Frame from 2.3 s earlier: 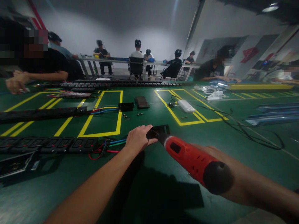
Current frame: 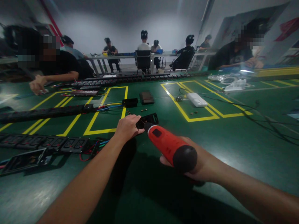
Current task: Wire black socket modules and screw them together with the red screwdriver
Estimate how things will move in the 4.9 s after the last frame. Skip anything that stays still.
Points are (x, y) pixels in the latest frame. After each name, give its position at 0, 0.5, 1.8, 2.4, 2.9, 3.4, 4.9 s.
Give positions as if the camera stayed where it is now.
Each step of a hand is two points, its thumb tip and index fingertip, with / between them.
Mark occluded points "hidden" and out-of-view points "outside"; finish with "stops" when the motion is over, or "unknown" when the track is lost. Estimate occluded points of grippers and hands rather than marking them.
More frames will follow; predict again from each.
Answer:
red cordless screwdriver: (169, 148) (170, 158) (166, 159) (171, 158) (171, 156) (170, 158) (168, 160)
right hand: (163, 164)/(164, 157) (177, 163)/(173, 157) (174, 168)/(171, 160) (175, 164)/(174, 158) (177, 171)/(171, 159) (175, 165)/(172, 158) (174, 165)/(170, 160)

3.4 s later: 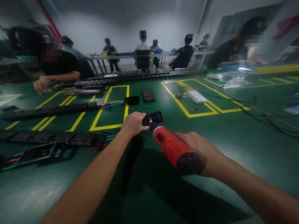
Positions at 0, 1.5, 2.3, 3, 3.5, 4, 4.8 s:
red cordless screwdriver: (173, 148) (171, 149) (173, 146) (169, 151) (187, 176) (196, 140) (176, 124)
black terminal box module: (152, 118) (152, 118) (152, 119) (152, 118) (152, 120) (153, 123) (155, 124)
left hand: (148, 125)/(145, 118) (148, 125)/(145, 117) (148, 126)/(145, 116) (149, 125)/(146, 117) (150, 126)/(147, 116) (154, 128)/(148, 122) (140, 111)/(139, 109)
right hand: (178, 154)/(175, 148) (176, 154)/(173, 149) (180, 155)/(174, 149) (177, 152)/(174, 149) (199, 171)/(186, 162) (205, 144)/(196, 133) (186, 128)/(179, 118)

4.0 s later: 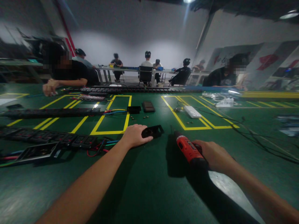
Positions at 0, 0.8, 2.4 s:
red cordless screwdriver: (191, 152) (173, 135) (172, 135)
left hand: (152, 137)/(147, 130) (141, 119)/(140, 118) (155, 161)/(156, 159)
right hand: (199, 156)/(191, 145) (182, 140)/(176, 130) (181, 137)/(176, 130)

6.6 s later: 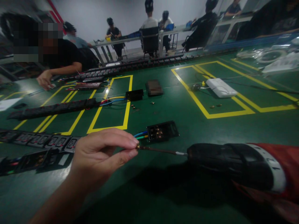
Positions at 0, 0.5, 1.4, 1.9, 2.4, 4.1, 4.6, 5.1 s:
red cordless screwdriver: hidden hidden (212, 121) (200, 113) (202, 112) (189, 117) stops
black terminal box module: (163, 131) (163, 131) (159, 139) (160, 130) (161, 127) (156, 131) stops
black socket strip with colored wires: (35, 140) (35, 140) (20, 148) outside outside (11, 142) stops
small brass screw: (138, 147) (142, 123) (146, 98) hidden hidden (149, 105) stops
left hand: (134, 150)/(136, 147) (135, 133)/(133, 125) (144, 138)/(143, 136) (141, 135)/(151, 135) (140, 130)/(152, 127) (148, 134)/(150, 123) stops

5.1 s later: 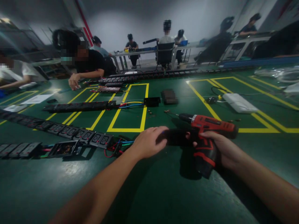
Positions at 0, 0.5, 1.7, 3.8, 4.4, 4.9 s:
red cordless screwdriver: (208, 128) (208, 128) (213, 126) (210, 127) (217, 126) (234, 121)
black terminal box module: (176, 138) (174, 138) (181, 138) (182, 141) (176, 136) (173, 138)
black socket strip with colored wires: (63, 131) (63, 131) (79, 135) (77, 136) stops
small brass screw: (168, 112) (168, 112) (174, 111) hidden hidden hidden
left hand: (165, 140)/(168, 129) (166, 141)/(167, 130) (168, 139)/(163, 141) (178, 150)/(177, 133) (164, 136)/(167, 131) (168, 137)/(168, 133)

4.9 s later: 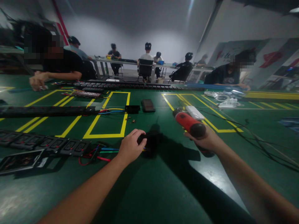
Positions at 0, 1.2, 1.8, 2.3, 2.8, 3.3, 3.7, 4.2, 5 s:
red cordless screwdriver: (190, 124) (171, 129) stops
black terminal box module: (149, 139) (152, 139) (146, 139) (152, 131) (156, 141) (158, 150) stops
black socket strip with colored wires: (43, 143) (43, 143) (43, 143) (48, 142) (24, 142) (29, 140) (57, 142) (68, 145) (68, 144)
left hand: (145, 138)/(145, 135) (145, 140)/(146, 136) (139, 147)/(139, 136) (140, 148)/(140, 147) (142, 152)/(143, 149) (141, 151)/(142, 151) (141, 148)/(141, 147) (141, 152)/(143, 152) (141, 149)/(144, 147)
right hand: (185, 135)/(185, 129) (167, 137)/(161, 127) (155, 142)/(150, 129) (154, 138)/(155, 125) (161, 145)/(157, 133) (164, 156)/(156, 143) (165, 156)/(159, 142) stops

